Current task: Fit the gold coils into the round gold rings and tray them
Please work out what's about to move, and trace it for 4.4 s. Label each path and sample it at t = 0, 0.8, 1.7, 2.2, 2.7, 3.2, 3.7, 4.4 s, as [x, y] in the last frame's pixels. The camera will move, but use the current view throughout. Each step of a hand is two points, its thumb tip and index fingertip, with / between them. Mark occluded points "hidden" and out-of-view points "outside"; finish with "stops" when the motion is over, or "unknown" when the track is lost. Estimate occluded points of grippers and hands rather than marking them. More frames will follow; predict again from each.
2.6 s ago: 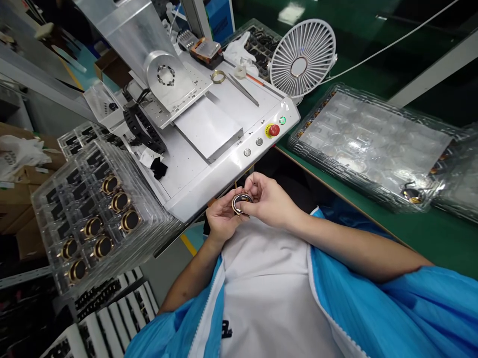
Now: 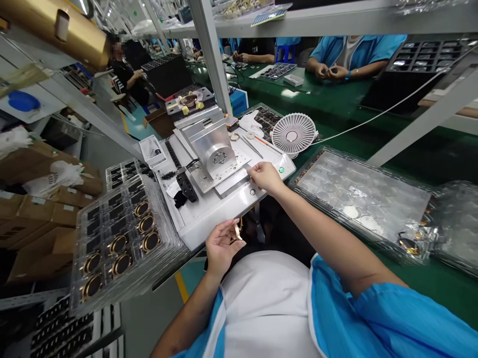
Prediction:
round gold ring: [141, 209] [141, 209] [141, 209] [141, 209] [145, 217] [134, 174] [176, 106] [197, 104]
round gold ring: [188, 99] [188, 99] [188, 99] [188, 99] [188, 99] [189, 106] [211, 93] [236, 243]
left hand: [244, 242]/[232, 221] [246, 234]/[234, 212] [263, 233]/[264, 228] [166, 223]/[158, 208] [147, 217]/[148, 215] [133, 191]/[135, 192] [167, 99]/[174, 105] [210, 209]/[212, 198]
right hand: [242, 170]/[251, 174] [238, 224]/[245, 226] unknown

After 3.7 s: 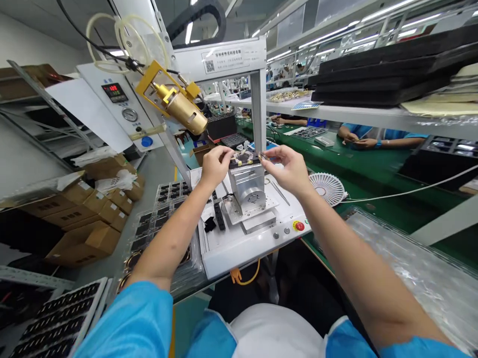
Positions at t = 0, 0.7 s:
round gold ring: [232, 154] [246, 154]
round gold ring: [263, 156] [255, 282]
left hand: [231, 152]/[233, 156] [235, 239]/[238, 229]
right hand: [263, 163]/[267, 159] [252, 286]/[256, 284]

